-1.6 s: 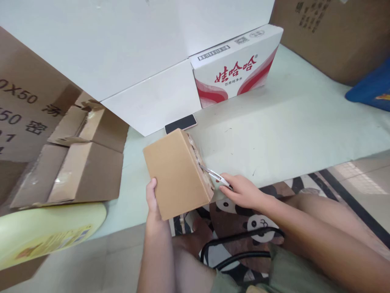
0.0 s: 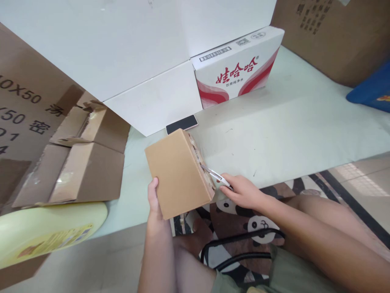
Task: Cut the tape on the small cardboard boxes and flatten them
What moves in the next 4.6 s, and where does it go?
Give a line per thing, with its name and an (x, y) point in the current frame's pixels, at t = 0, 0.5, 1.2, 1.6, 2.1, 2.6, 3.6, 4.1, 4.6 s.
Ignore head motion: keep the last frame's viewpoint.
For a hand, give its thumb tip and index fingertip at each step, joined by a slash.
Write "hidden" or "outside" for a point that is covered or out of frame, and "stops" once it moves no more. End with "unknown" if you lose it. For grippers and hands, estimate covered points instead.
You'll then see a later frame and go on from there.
white utility knife: (220, 178) (220, 178) (220, 178) (221, 178) (220, 178) (220, 178) (220, 177) (221, 178) (225, 168)
left hand: (157, 177)/(166, 174) (157, 177)/(167, 173) (158, 176)/(167, 173) (158, 176)/(168, 173) (158, 176)/(166, 173) (159, 175)/(168, 173) (159, 176)/(167, 173) (158, 175)/(167, 173) (143, 180)/(153, 174)
right hand: (222, 187)/(225, 189) (222, 188)/(225, 188) (221, 188)/(224, 189) (221, 188)/(225, 189) (221, 188)/(224, 189) (221, 188)/(224, 189) (221, 188)/(224, 188) (221, 188)/(223, 188) (224, 178)/(223, 179)

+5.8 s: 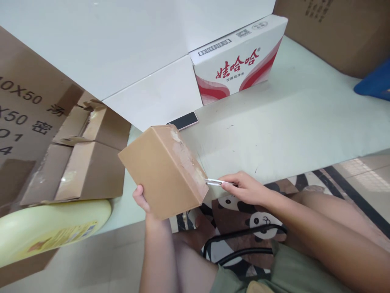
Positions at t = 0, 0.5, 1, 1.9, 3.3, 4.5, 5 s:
small brown cardboard box: (166, 170) (172, 176) (178, 181) (180, 180) (181, 177) stops
white utility knife: (219, 182) (221, 173) stops
right hand: (221, 185)/(221, 193) (227, 176)/(222, 182) (228, 174)/(217, 173) (227, 172)/(216, 171) (227, 173)/(217, 172) (224, 175)/(222, 179) (223, 178)/(225, 182)

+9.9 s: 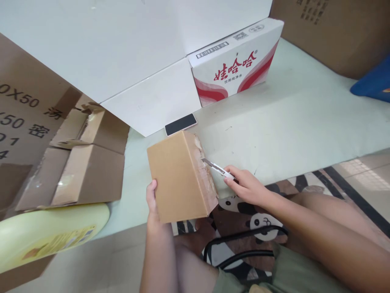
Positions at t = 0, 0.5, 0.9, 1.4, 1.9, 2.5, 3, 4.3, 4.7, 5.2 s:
small brown cardboard box: (182, 177) (182, 177) (182, 177) (182, 177) (182, 178) (182, 177) (182, 178) (176, 170) (174, 174) (167, 174)
white utility knife: (221, 170) (221, 170) (221, 170) (221, 170) (221, 170) (221, 170) (221, 170) (221, 171) (217, 175) (218, 183)
left hand: (156, 179)/(167, 176) (156, 179)/(167, 176) (156, 179)/(166, 176) (156, 179)/(166, 176) (157, 179)/(167, 176) (157, 179)/(167, 176) (156, 179)/(167, 176) (149, 178)/(158, 173) (147, 182)/(159, 173) (141, 186)/(150, 173)
right hand: (224, 178)/(225, 181) (224, 178)/(225, 181) (224, 178)/(225, 181) (224, 179)/(225, 181) (224, 179)/(225, 182) (224, 179)/(225, 181) (224, 179)/(225, 181) (224, 179)/(232, 183) (224, 180)/(223, 187) (223, 187)/(219, 191)

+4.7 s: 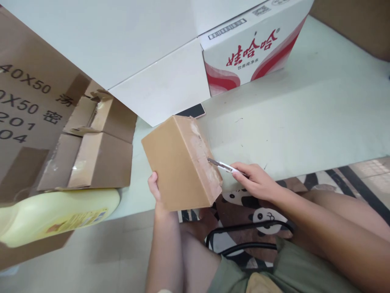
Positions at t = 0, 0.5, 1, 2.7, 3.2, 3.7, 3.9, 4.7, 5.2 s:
small brown cardboard box: (180, 164) (174, 163) (183, 175) (186, 167) (190, 154) (204, 151) (204, 152) (196, 149) (209, 156)
white utility knife: (226, 167) (226, 175) (234, 155) (235, 154) (230, 148) (238, 155) stops
left hand: (155, 171)/(166, 162) (149, 174)/(157, 162) (153, 176)/(170, 166) (157, 170)/(179, 164) (174, 163)/(182, 159) (183, 162)/(188, 157) (181, 179)/(182, 154) (183, 179)/(172, 153) (169, 166)/(176, 160)
right hand: (232, 172)/(230, 179) (231, 179)/(226, 183) (242, 163)/(234, 167) (242, 161)/(235, 154) (235, 168)/(227, 157) (229, 186)/(227, 156) (229, 184)/(225, 158) (225, 181)/(217, 161) (224, 181)/(215, 170)

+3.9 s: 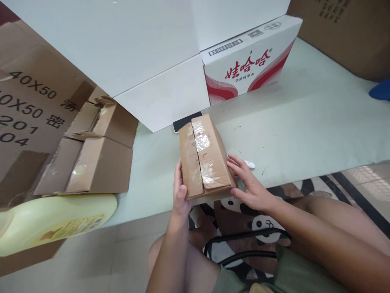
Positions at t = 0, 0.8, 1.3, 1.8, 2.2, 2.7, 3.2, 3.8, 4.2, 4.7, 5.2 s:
small brown cardboard box: (205, 157) (198, 155) (209, 161) (207, 162) (206, 159) (166, 147) (177, 152) (196, 158) stops
white utility knife: (241, 162) (241, 162) (241, 162) (241, 162) (241, 162) (228, 162) (237, 152) (220, 178) (222, 174) (223, 175) (229, 167)
left hand: (183, 183)/(184, 160) (185, 183)/(174, 158) (171, 171)/(178, 165) (183, 172)/(183, 168) (177, 168)/(177, 164) (155, 179)/(144, 175) (156, 182)/(145, 180) (174, 176)/(169, 173) (174, 176)/(171, 172) (178, 179)/(178, 175) (178, 178)/(181, 173)
right hand: (230, 189)/(225, 164) (225, 186)/(218, 167) (224, 187)/(216, 175) (225, 187)/(217, 174) (228, 184)/(220, 170) (237, 169)/(233, 158) (245, 161)/(244, 158) (236, 183)/(227, 180) (240, 179)/(230, 176) (240, 180)/(228, 177) (246, 173)/(236, 168)

